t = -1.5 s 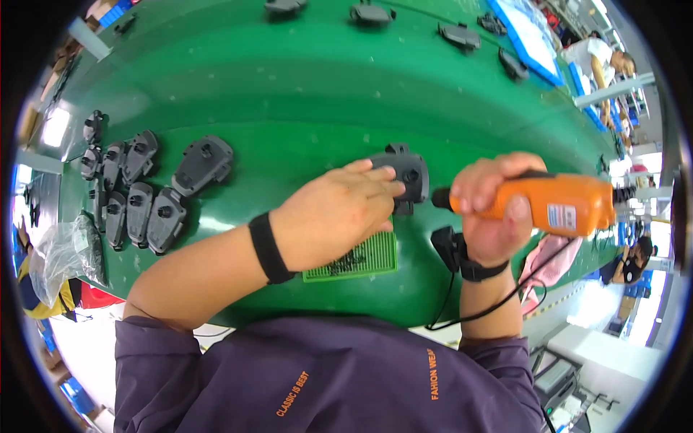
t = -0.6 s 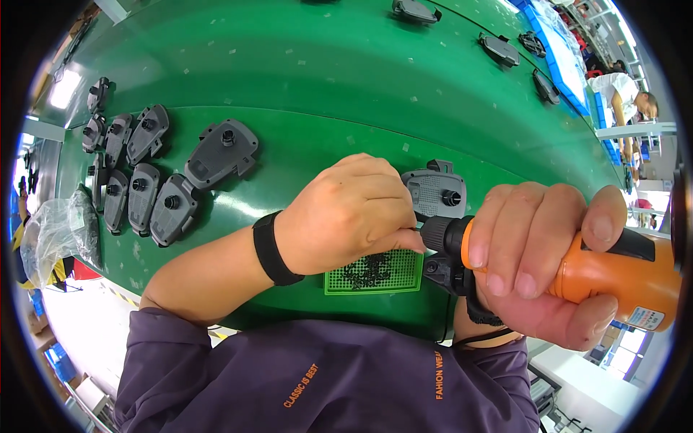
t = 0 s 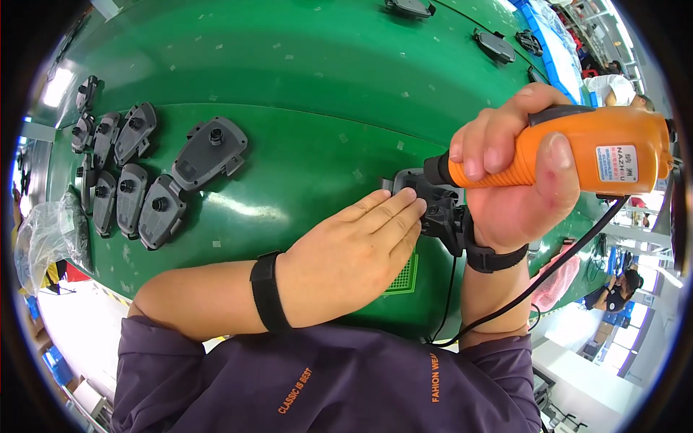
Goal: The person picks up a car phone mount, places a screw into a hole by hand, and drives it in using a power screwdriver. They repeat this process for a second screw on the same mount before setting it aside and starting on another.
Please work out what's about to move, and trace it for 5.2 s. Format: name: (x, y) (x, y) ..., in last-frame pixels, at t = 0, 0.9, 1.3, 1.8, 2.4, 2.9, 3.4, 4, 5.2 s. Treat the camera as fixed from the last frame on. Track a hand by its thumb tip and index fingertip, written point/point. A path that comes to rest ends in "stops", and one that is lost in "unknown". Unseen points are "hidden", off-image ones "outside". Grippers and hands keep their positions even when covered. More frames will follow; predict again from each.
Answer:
orange power screwdriver: (552, 154) (529, 142) (607, 295) (618, 310) (603, 276) (560, 383) (560, 383) (582, 329) (563, 306)
dark gray car phone mount: (422, 195) (418, 190) (436, 197) (206, 50) hidden hidden (194, 54) stops
dark gray car phone mount: outside outside outside outside outside (425, 163) (430, 196) stops
left hand: (387, 266)/(412, 223) (391, 263)/(412, 218) (412, 226)/(436, 182) (204, 54)/(196, 26) outside (462, 131)/(456, 117) (407, 221)/(430, 175) (341, 261)/(348, 249) (405, 271)/(407, 254)
right hand: (566, 141)/(514, 89) (510, 137)/(485, 107) (622, 325)/(639, 264) (630, 339)/(650, 270) (622, 302)/(629, 242) (529, 202)/(501, 150) (450, 190)/(431, 191) (606, 356)/(627, 237) (588, 371)/(608, 262)

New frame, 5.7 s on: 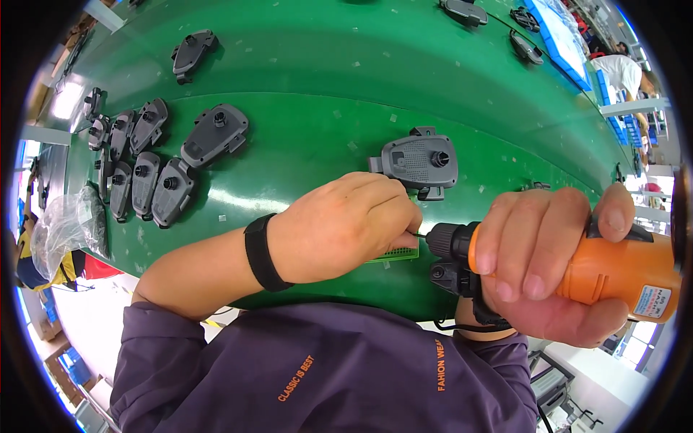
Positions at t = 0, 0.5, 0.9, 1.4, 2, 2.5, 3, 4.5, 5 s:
orange power screwdriver: (563, 263) (568, 266) (585, 265) (569, 107) (547, 104) (543, 104) (579, 150) (520, 161) (514, 163)
small black screw: (418, 235) (423, 236) (436, 223) (457, 130) hidden hidden hidden hidden hidden
left hand: (402, 245)/(405, 225) (410, 247)/(412, 226) (412, 226)/(419, 210) (406, 211)/(403, 195) (406, 207)/(408, 191) (408, 206)/(407, 193) (406, 216)/(409, 201) (391, 185)/(412, 135) (397, 185)/(410, 141)
right hand: (611, 346)/(622, 222) (610, 351)/(630, 230) (615, 343)/(629, 216) (577, 98)/(544, 65) (545, 91)/(522, 81) (543, 94)/(522, 85) (598, 152)/(571, 98) (563, 170)/(507, 93) (508, 172)/(473, 115)

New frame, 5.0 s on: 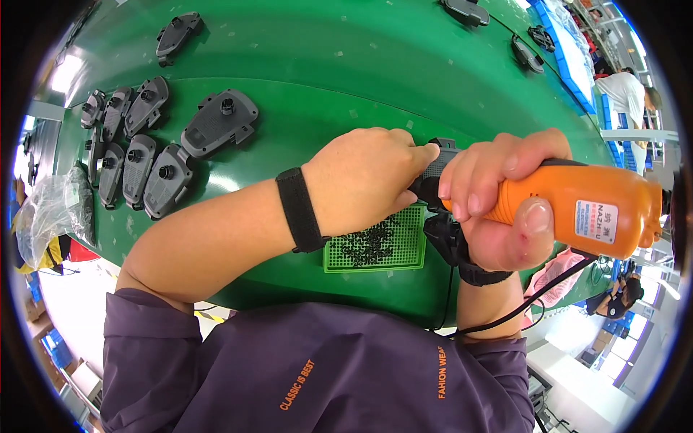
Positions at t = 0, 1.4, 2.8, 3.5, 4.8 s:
orange power screwdriver: (547, 202) (588, 297) (582, 310) (589, 241) (596, 303)
small black screw: hidden hidden (441, 251) (501, 213) hidden
left hand: (410, 195)/(427, 153) (362, 242)/(380, 224) (427, 261)/(431, 246) (411, 198)/(439, 178) (367, 246)/(379, 233)
right hand: (545, 215)/(513, 148) (596, 341)/(619, 232) (583, 375)/(612, 295) (599, 241)/(592, 186) (612, 350)/(636, 277)

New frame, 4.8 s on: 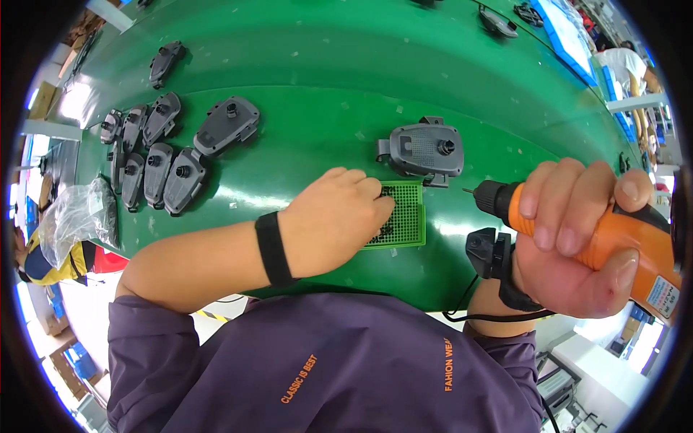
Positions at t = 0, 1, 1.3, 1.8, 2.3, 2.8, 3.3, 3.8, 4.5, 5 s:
orange power screwdriver: (590, 238) (559, 205) (554, 207) (566, 218) (566, 216) (510, 77) (492, 69) (488, 67) (626, 231) (623, 256)
dark gray car phone mount: (424, 150) (424, 150) (424, 150) (424, 150) (424, 150) (421, 153) (422, 151) (426, 152) (432, 154) (284, 35)
left hand: (367, 227)/(377, 213) (392, 187)/(413, 127) (394, 194)/(425, 120) (392, 198)/(424, 122) (392, 203)/(422, 146) (405, 212)/(407, 190) (403, 207)/(403, 189) unknown
right hand: (624, 298)/(629, 195) (591, 263)/(569, 127) (598, 267)/(571, 143) (606, 290)/(588, 160) (613, 271)/(593, 141) (516, 53)/(474, 28) (466, 49)/(450, 44) (451, 50)/(441, 49) (659, 268)/(664, 190) (648, 306)/(667, 223)

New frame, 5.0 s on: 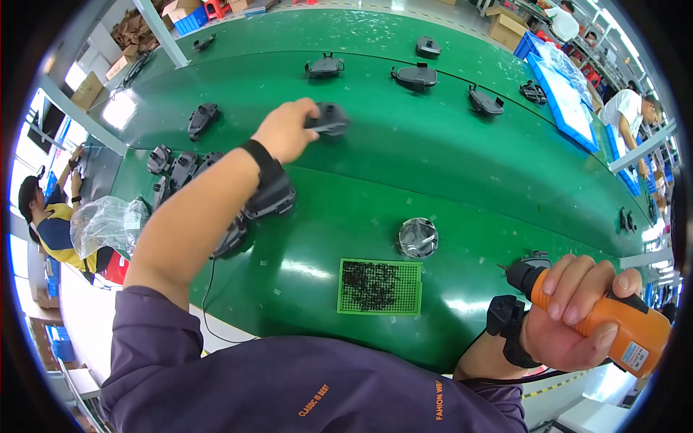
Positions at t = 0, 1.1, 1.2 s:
orange power screwdriver: (590, 312) outside outside
dark gray car phone mount: (324, 67) (411, 198) (415, 209)
left hand: (311, 135)/(312, 115) (420, 168)/(436, 152) (428, 178)/(445, 159)
right hand: (605, 346)/(626, 273) (439, 178)/(439, 159) (444, 188)/(441, 173)

